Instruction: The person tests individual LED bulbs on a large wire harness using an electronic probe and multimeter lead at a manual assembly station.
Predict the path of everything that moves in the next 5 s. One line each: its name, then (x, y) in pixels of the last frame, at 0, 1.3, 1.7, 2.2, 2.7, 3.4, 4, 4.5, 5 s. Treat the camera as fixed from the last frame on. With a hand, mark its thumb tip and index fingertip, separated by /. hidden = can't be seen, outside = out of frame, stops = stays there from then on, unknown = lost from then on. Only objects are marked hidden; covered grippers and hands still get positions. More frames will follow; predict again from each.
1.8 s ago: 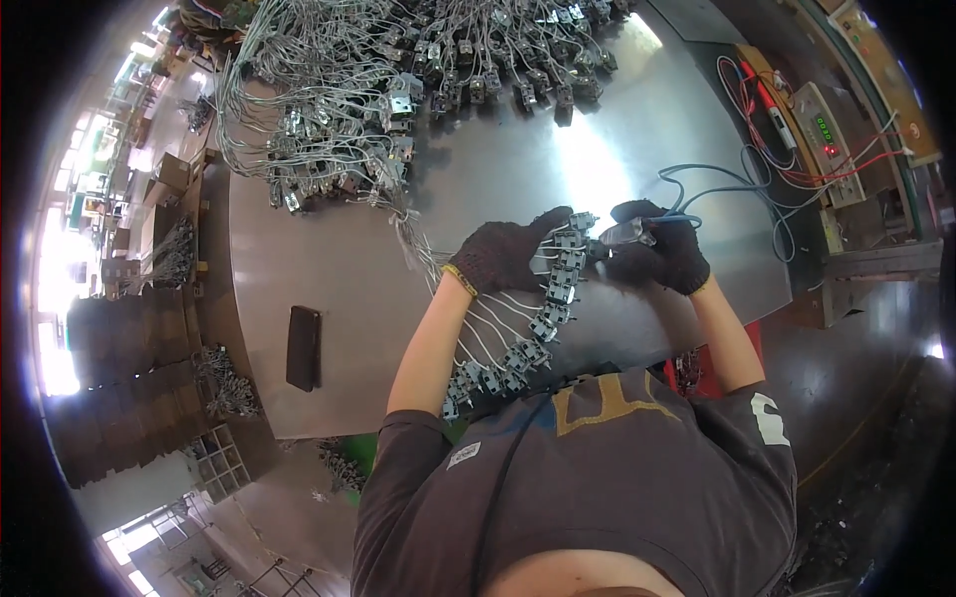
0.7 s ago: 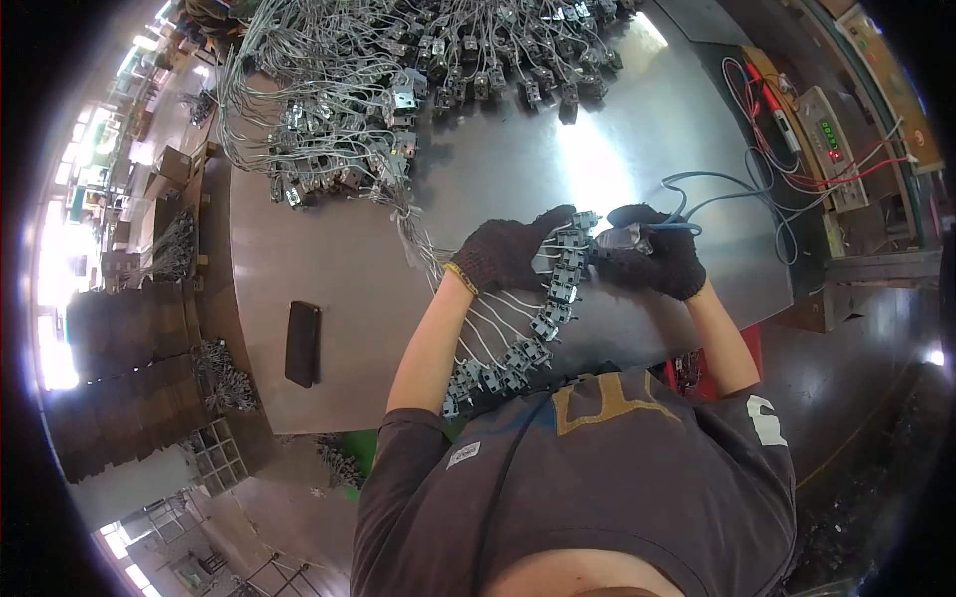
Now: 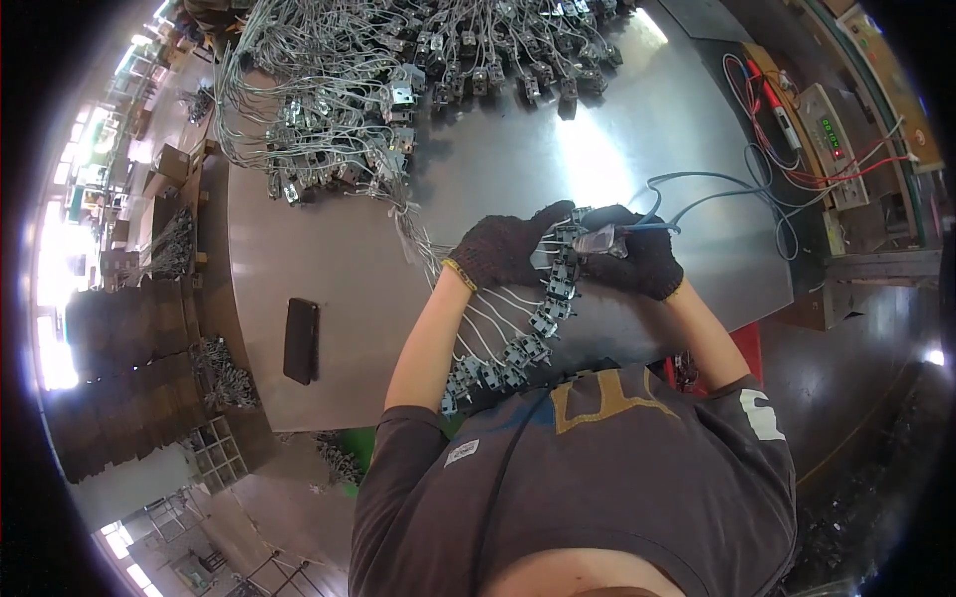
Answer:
test probe with blue cable: (599, 242) (582, 240) (583, 215) (606, 222) (598, 222) (606, 244) (595, 249) (596, 253) (591, 266)
tied bundle of wired metal components: (548, 304) (546, 304) (548, 291) (553, 284) (554, 285) (553, 288) stops
left hand: (539, 279)/(563, 203) (545, 283)/(565, 206) (558, 268)/(563, 189) (555, 256)/(560, 173) (550, 260)/(559, 174) (550, 258)/(556, 171) (549, 259)/(557, 172) (549, 260)/(556, 174) (549, 258)/(551, 165)
right hand: (583, 262)/(586, 223) (570, 263)/(570, 226) (569, 237)/(583, 209) (601, 233)/(593, 208) (592, 233)/(586, 208) (606, 253)/(597, 224) (582, 271)/(580, 237) (586, 271)/(579, 245) (583, 274)/(587, 257)

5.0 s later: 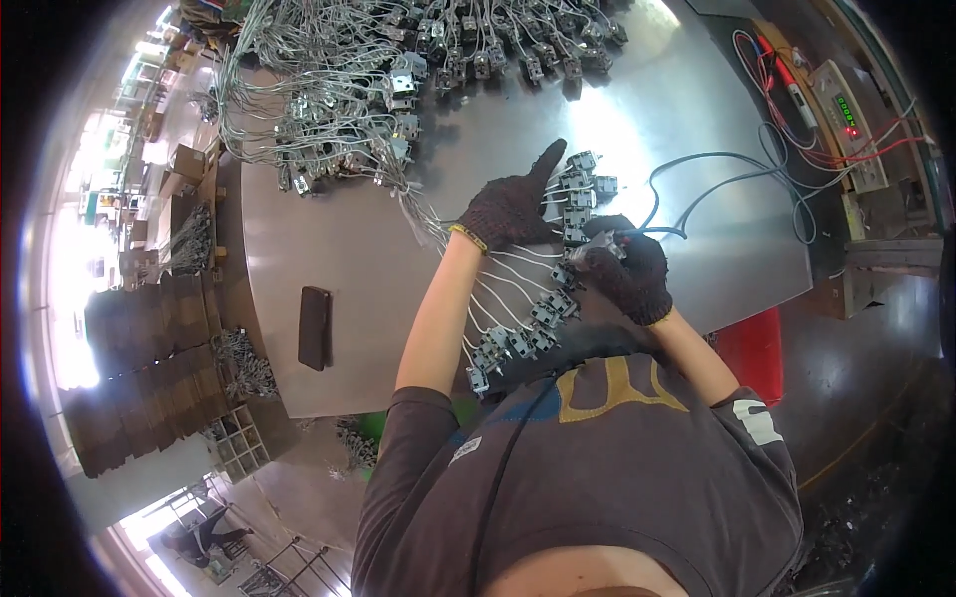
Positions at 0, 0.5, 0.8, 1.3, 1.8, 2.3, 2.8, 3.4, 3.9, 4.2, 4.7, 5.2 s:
test probe with blue cable: (597, 248) (590, 247) (592, 245) (599, 239) (632, 219) (618, 214) (613, 215) (684, 174) (698, 207) stops
tied bundle of wired metal components: (557, 276) (557, 276) (557, 276) (568, 272) (590, 244) (590, 244) (588, 247) (592, 239) (591, 235) (580, 239) (541, 258) (536, 266)
single metal component with wire: hidden hidden hidden hidden hidden hidden hidden hidden hidden (590, 239) (558, 312) (536, 311)
left hand: (557, 240)/(557, 146) (549, 229)/(540, 138) (460, 272)/(480, 235) (507, 313)/(518, 251) (536, 286)/(535, 244) (537, 287)/(536, 243) (537, 281)/(533, 242) (535, 280)/(538, 236) (535, 277)/(540, 236) (504, 297)/(498, 240) (429, 173)/(428, 172) (431, 139)/(436, 153)
right hand: (590, 256)/(594, 238) (577, 255)/(583, 238) (579, 256)/(585, 237) (591, 247)/(595, 223) (630, 231)/(622, 207) (608, 231)/(609, 209) (611, 231)/(606, 198) (672, 186)/(670, 178) (657, 237)/(654, 218) (608, 247)/(612, 230) (553, 316)/(540, 270) (539, 317)/(531, 309)

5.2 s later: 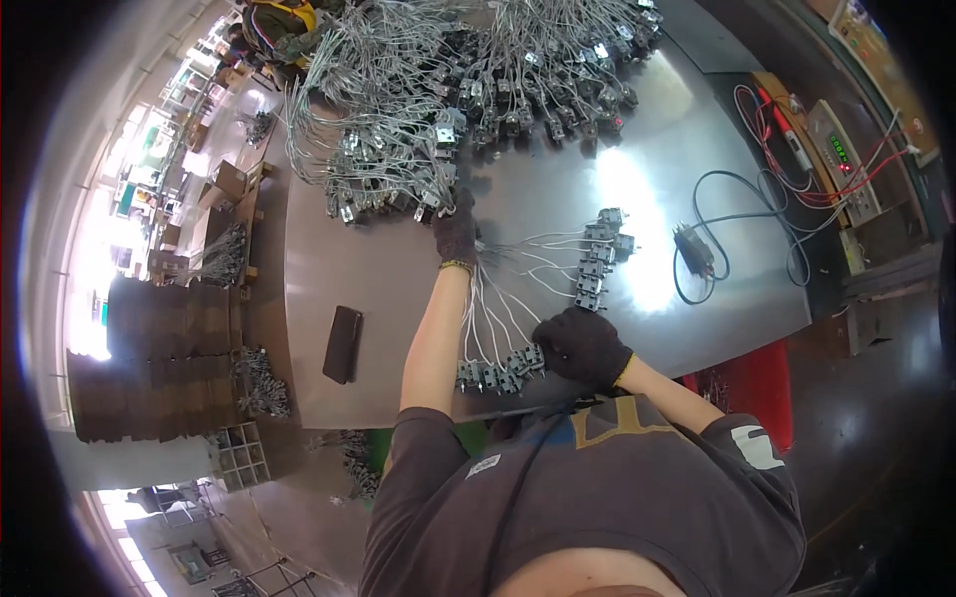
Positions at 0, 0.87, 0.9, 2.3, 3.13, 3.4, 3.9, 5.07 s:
test probe with blue cable: (693, 251) (693, 251) (693, 251) (693, 251) (624, 342) (591, 316) (609, 314) (617, 238)
tied bundle of wired metal components: (550, 306) (547, 293) (545, 293) (562, 297) stops
single metal component with wire: (547, 343) (709, 430) (712, 438) hidden hidden hidden hidden hidden
left hand: (464, 188)/(467, 201) (457, 178)/(459, 193) (455, 178)/(457, 193) (459, 276)/(449, 253) (625, 362)/(621, 321) (598, 340)/(589, 304) (585, 363)/(588, 319) (553, 307)/(566, 269)
right hand: (549, 349)/(542, 341) (709, 447)/(710, 445) (705, 450)/(706, 447) (816, 358)/(828, 352) (651, 335)/(640, 322) (623, 375)/(632, 318) (603, 338)/(602, 298) (611, 257)/(611, 231)

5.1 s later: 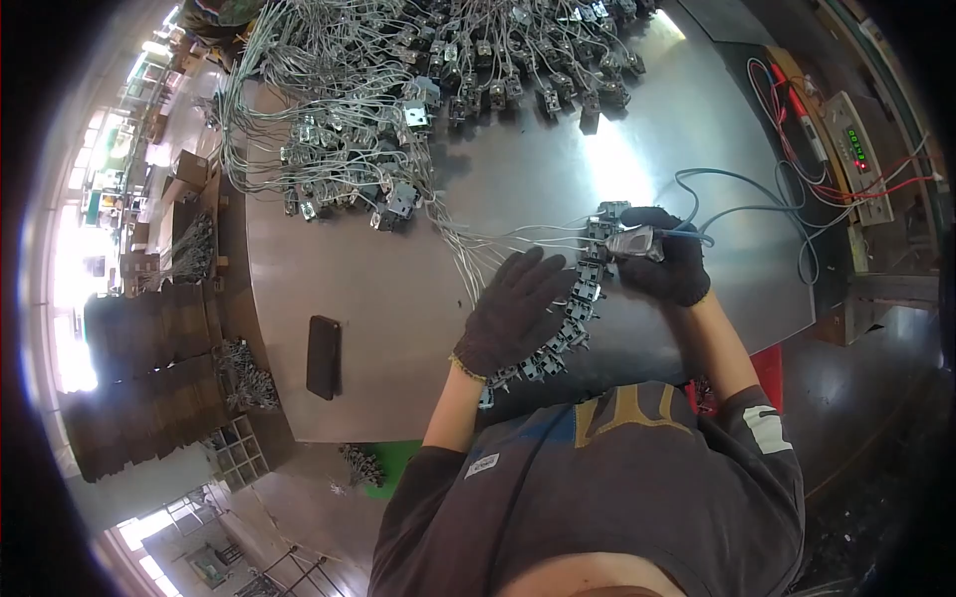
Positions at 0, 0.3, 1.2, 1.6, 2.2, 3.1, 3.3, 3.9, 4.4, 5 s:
test probe with blue cable: (633, 242) (625, 250) (618, 231) (620, 227) (626, 240) (624, 242) (627, 246) (626, 262) (622, 259) (641, 251)
tied bundle of wired metal components: (577, 306) (577, 306) (585, 298) (590, 291) (590, 294) (590, 293) (591, 295) (590, 296) (590, 295) (600, 287)
left hand: (557, 316)/(572, 274) (560, 304)/(573, 263) (571, 285)/(573, 256) (572, 283)/(576, 252) (571, 284)/(579, 257) (577, 283)/(576, 258) (572, 282)/(578, 256) (570, 282)/(579, 258) (575, 284)/(580, 256) (582, 273)/(586, 243)
right hand: (625, 262)/(622, 229) (623, 265)/(613, 235) (599, 255)/(602, 222) (611, 260)/(608, 216) (628, 262)/(621, 225) (609, 276)/(613, 222) (616, 277)/(613, 238) (625, 283)/(622, 249) (615, 292)/(614, 247) (646, 273)/(638, 257)

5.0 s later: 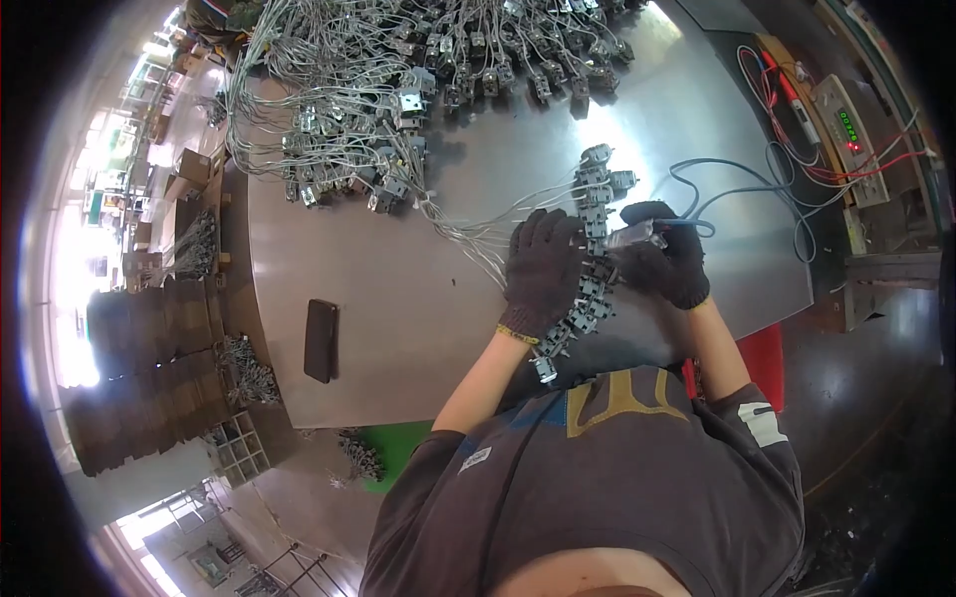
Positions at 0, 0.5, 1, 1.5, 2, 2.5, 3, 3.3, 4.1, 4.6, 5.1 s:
test probe with blue cable: (635, 236) (635, 241) (636, 241) (622, 257) (636, 242) (631, 239) (625, 238) (629, 252) (624, 277) (633, 257) (635, 245)
tied bundle of wired metal components: (592, 264) (596, 256) (594, 258) (594, 258) (600, 254) (600, 252) (594, 247) (602, 248) (608, 245) stops
left hand: (573, 251)/(576, 221) (580, 248)/(582, 218) (535, 357)/(538, 300) (542, 354)/(539, 302) (563, 299)/(563, 250) (560, 290)/(572, 264) (558, 284)/(570, 246) (560, 282)/(572, 247) (580, 290)/(599, 254) stops
right hand: (634, 245)/(627, 232) (621, 259)/(626, 232) (624, 258)/(626, 236) (613, 280)/(614, 242) (630, 259)/(622, 228) (621, 267)/(618, 230) (616, 265)/(612, 226) (616, 276)/(617, 234) (609, 295)/(608, 262) (626, 269)/(622, 237) (627, 264)/(628, 239)

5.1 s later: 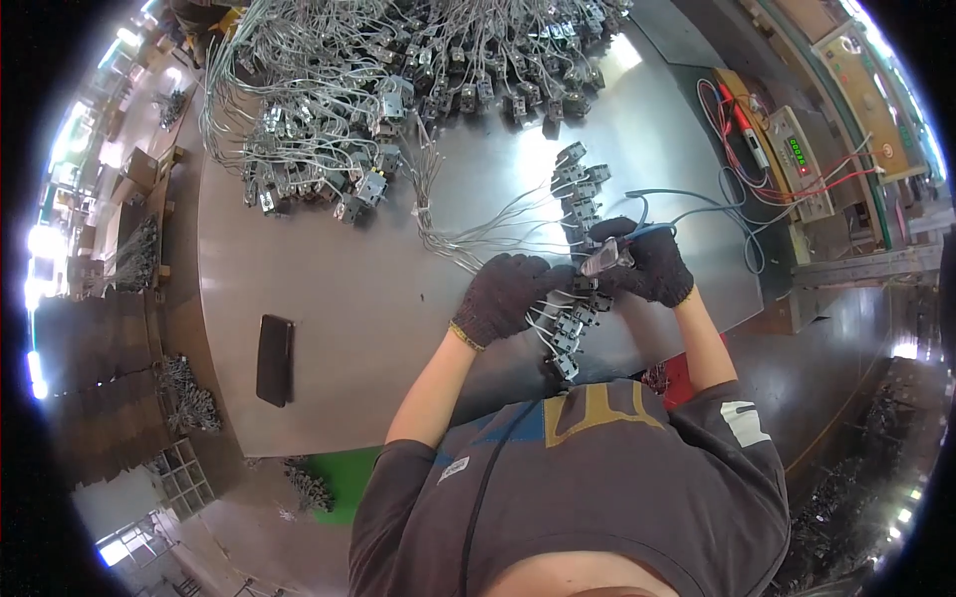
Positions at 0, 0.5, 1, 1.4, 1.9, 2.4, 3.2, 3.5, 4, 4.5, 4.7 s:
test probe with blue cable: (605, 258) (602, 254) (644, 286) (633, 289) (631, 277) (629, 274) (612, 290) (614, 290) (609, 296) (600, 302) (599, 303)
right hand: (599, 276)/(597, 253) (596, 272)/(590, 241) (646, 293)/(641, 270) (631, 297)/(628, 270) (624, 295)/(620, 267) (625, 287)/(619, 256) (598, 303)/(607, 269) (603, 309)/(610, 265) (605, 304)/(604, 278) (598, 309)/(597, 279) (589, 315)/(592, 281)

